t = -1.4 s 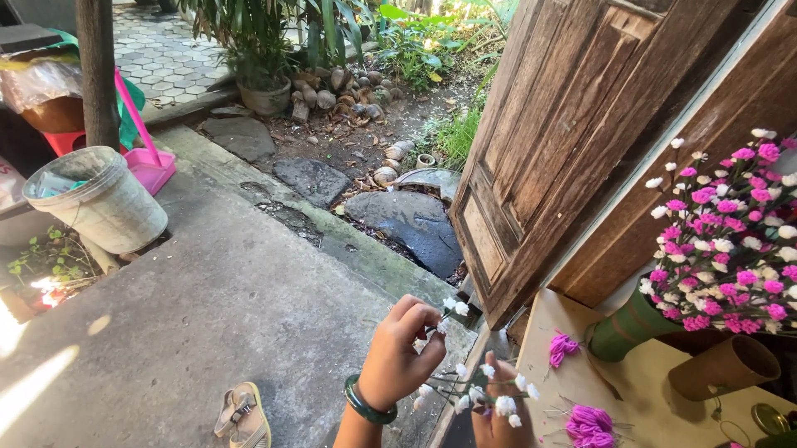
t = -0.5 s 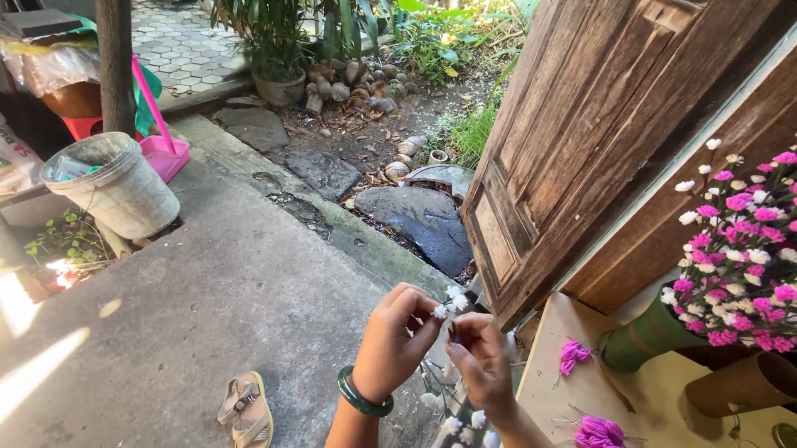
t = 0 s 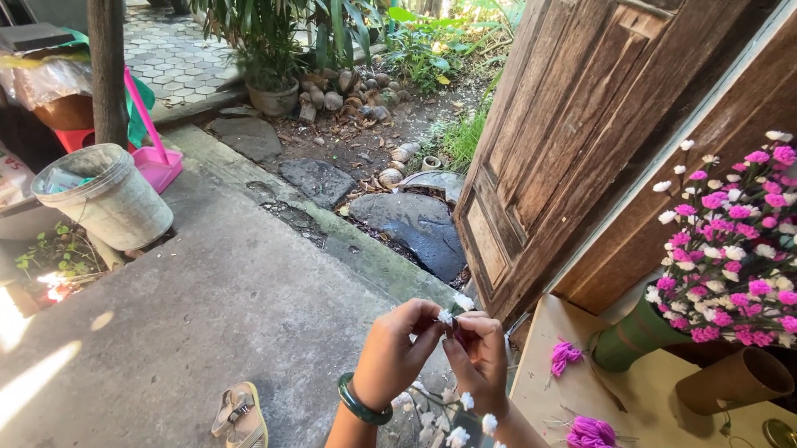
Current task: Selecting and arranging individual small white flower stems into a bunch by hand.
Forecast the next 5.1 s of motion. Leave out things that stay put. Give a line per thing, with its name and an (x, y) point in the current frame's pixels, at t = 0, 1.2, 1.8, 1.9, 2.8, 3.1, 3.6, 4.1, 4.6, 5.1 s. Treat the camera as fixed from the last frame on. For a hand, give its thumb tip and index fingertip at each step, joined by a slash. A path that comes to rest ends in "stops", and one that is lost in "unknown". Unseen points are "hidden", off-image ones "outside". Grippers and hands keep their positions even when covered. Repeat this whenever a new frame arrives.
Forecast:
sprig of small white flowers: (446, 386) (447, 387) (427, 380) (427, 379) (438, 394) (439, 401) (410, 383) (433, 375) (429, 380) (427, 384)
purple thread snips: (458, 331) (461, 332) (453, 333) (453, 333) (457, 338) (458, 339) (475, 339) (466, 328) stops
left hand: (438, 326)/(439, 322) (443, 325)/(438, 325) (435, 328)/(430, 326) (437, 330)/(430, 328) (444, 339)/(438, 337) (444, 336)/(439, 336) (439, 324)/(442, 321) (451, 319)/(449, 313) (455, 320)/(449, 323) (458, 319)/(452, 329)
right hand: (449, 343)/(459, 326) (457, 343)/(462, 327) (452, 345)/(449, 330) (451, 345)/(451, 331) (453, 347)/(453, 333) (454, 347)/(454, 336) (475, 349)/(472, 335) (473, 328)/(470, 314) (473, 328)/(473, 315) (471, 332)/(466, 326)

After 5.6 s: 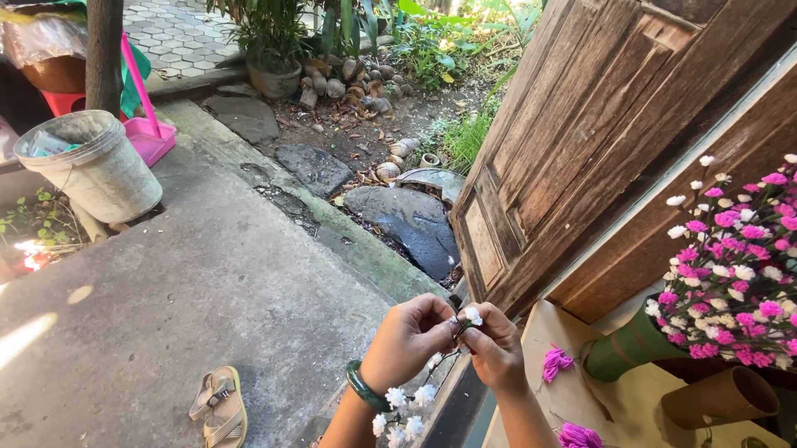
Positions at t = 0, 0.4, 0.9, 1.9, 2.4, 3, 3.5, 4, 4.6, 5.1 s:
sprig of small white flowers: (423, 383) (420, 383) (409, 375) (387, 379) (383, 382) (413, 362) (433, 358) (441, 375) stops
purple thread snips: (468, 336) (479, 342) (468, 340) (447, 352) (444, 351) (493, 333) (467, 327) (476, 318) (475, 309) (487, 328)
left hand: (459, 322)/(452, 330) (456, 323)/(447, 320) (435, 321)/(429, 317) (414, 335)/(410, 325) (411, 334)/(411, 325) (433, 304)/(440, 293) (440, 295)/(442, 293) (445, 297)/(451, 295) (445, 292)/(448, 286) (434, 283)/(443, 283)
right hand: (469, 331)/(464, 323) (483, 328)/(470, 315) (466, 329)/(462, 316) (434, 354)/(441, 342) (436, 351)/(440, 346) (495, 313)/(492, 307) (453, 329)/(461, 318) (459, 317)/(471, 310) (471, 314)/(474, 310) (467, 334)/(468, 319)

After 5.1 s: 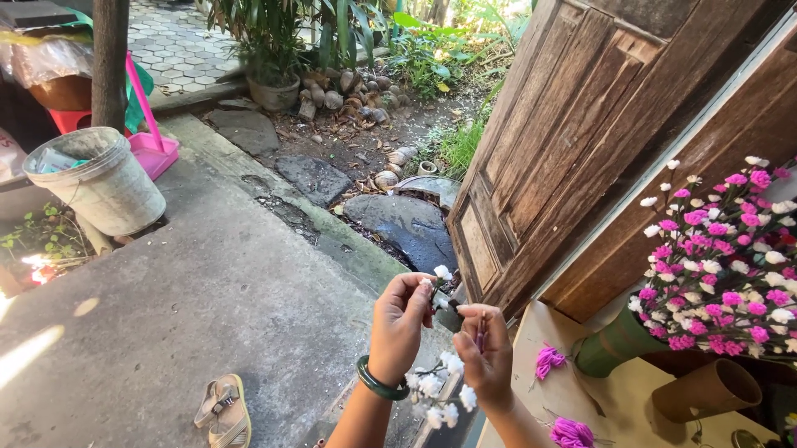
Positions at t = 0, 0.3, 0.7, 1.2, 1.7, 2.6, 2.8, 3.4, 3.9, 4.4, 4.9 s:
sprig of small white flowers: (433, 367) (419, 358) (404, 340) (384, 345) (411, 292) (397, 296) (397, 299) (382, 308) (387, 287) (412, 319) (420, 289)
purple thread snips: (476, 326) (457, 335) hidden hidden hidden hidden hidden hidden hidden (448, 310) (448, 309)
left hand: (425, 285)/(434, 285) (411, 279)/(415, 288) (395, 272)/(398, 281) (334, 263)/(346, 271) (288, 270)/(304, 279) (397, 285)/(384, 267) (391, 284)/(375, 266) (281, 277)/(289, 274) (405, 286)/(407, 290) (411, 288)/(415, 293) (431, 296)/(430, 310)
right hand: (458, 332)/(458, 319) (439, 330)/(436, 300) (416, 343)/(412, 345) (414, 350)/(412, 357) (430, 333)/(438, 348) (417, 347)/(421, 347) (420, 346)/(423, 352) (413, 348)/(425, 360) (408, 348)/(419, 367) (447, 318)/(448, 308) (444, 314)/(445, 309)

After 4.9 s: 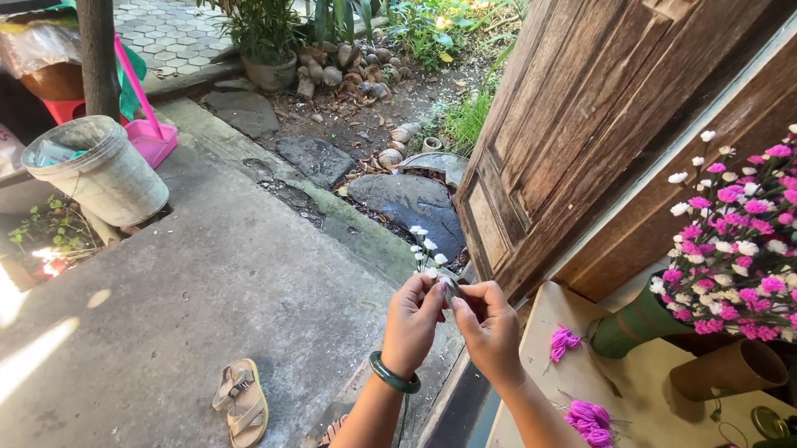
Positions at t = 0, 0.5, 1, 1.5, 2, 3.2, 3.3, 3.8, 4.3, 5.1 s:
sprig of small white flowers: (431, 276) (440, 275) (440, 273) (465, 283) (466, 280) (450, 270) (457, 270) (464, 275) (466, 274) (457, 270)
purple thread snips: (461, 296) (461, 295) (471, 290) (490, 297) (494, 300) (479, 290) (479, 290) (479, 293) (483, 286) (477, 293)
left hand: (442, 283)/(442, 298) (443, 284)/(444, 298) (449, 289)/(445, 301) (478, 304)/(460, 321) (490, 308)/(469, 324) (460, 289)/(447, 309) (463, 288)/(447, 310) (469, 293)/(459, 312) (469, 293)/(462, 311) (459, 287)/(452, 306)
right hand: (457, 301)/(457, 296) (455, 299)/(456, 293) (473, 302)/(477, 300) (498, 299)/(494, 298) (500, 304)/(497, 301) (486, 301)/(487, 297) (484, 301)/(485, 297) (482, 302)/(485, 302) (489, 291)/(491, 295) (472, 302)/(474, 297)

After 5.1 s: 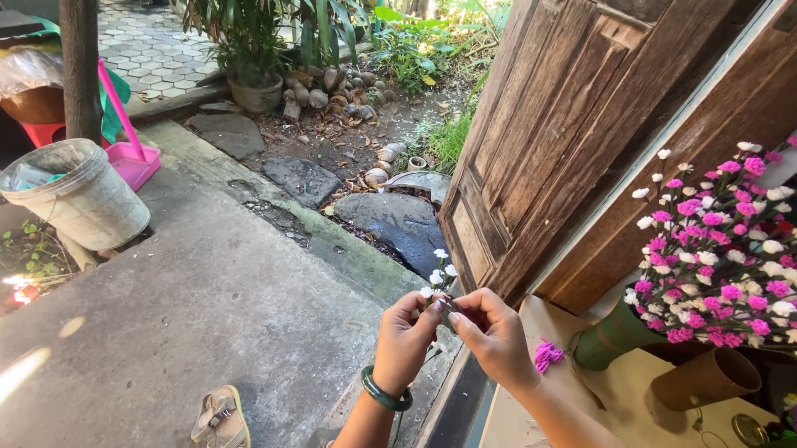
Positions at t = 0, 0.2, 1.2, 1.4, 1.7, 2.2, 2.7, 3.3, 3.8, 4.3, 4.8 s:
sprig of small white flowers: (437, 286) (433, 284) (427, 304) (428, 307) (415, 307) (407, 314) (404, 295) (392, 296) (385, 302) (414, 305) (417, 302)
purple thread snips: (457, 309) (455, 308) (503, 318) (487, 338) (451, 371) (443, 367) (456, 357) (449, 366) stops
left hand: (439, 303)/(433, 323) (438, 303)/(437, 318) (427, 316)/(416, 310) (419, 317)/(408, 304) (391, 318)/(382, 307) (322, 303)/(351, 288) (393, 305)/(380, 289) (402, 301)/(383, 290) (397, 309)/(387, 317) (262, 285)/(287, 292) (291, 310)/(260, 256)
right hand: (452, 318)/(454, 313) (451, 318)/(454, 315) (483, 310)/(481, 325) (472, 321)/(470, 305) (437, 369)/(421, 349) (417, 369)/(427, 368) (437, 353)/(440, 356) (431, 361)/(436, 368) (433, 362)/(439, 368) (431, 361)/(435, 364) (426, 364)/(433, 367)

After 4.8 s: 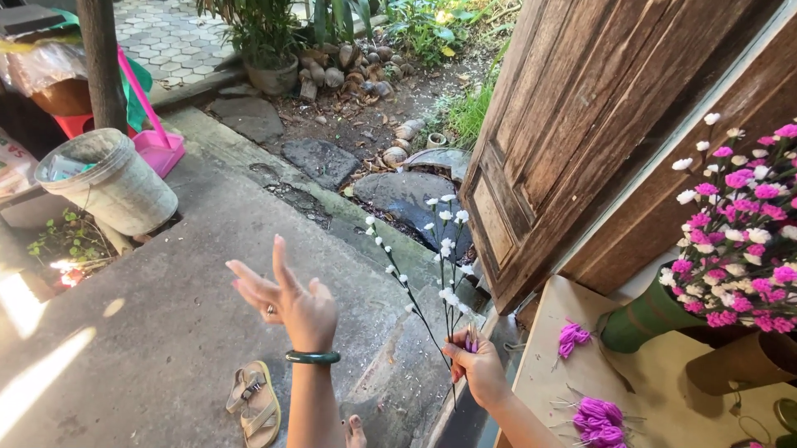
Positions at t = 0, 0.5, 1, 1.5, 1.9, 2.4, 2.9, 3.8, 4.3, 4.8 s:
sprig of small white flowers: (436, 284) (435, 286) (441, 278) (436, 281) (435, 284) (432, 300) (434, 299) (470, 296) (470, 300) (474, 301)
purple thread snips: (470, 343) (466, 349) (462, 357) (459, 359) (458, 361) (453, 366) (453, 368) (485, 330) (473, 339) (475, 337)
left hand: (309, 293)/(275, 241) (392, 273)/(384, 265) (436, 293)/(440, 282) (405, 280)/(408, 294) (366, 265)/(372, 284) (424, 293)/(430, 292) (421, 285)/(424, 292) (449, 301)/(446, 301) (451, 304)/(445, 307) (459, 305)/(454, 309)
right hand: (446, 345)/(452, 349) (441, 348)/(447, 349) (440, 358)/(442, 358) (438, 365)/(438, 361) (437, 369)/(438, 368) (434, 372)/(433, 368) (433, 375)/(432, 378) (482, 327)/(472, 318) (467, 324)/(467, 318) (467, 317)/(468, 316)

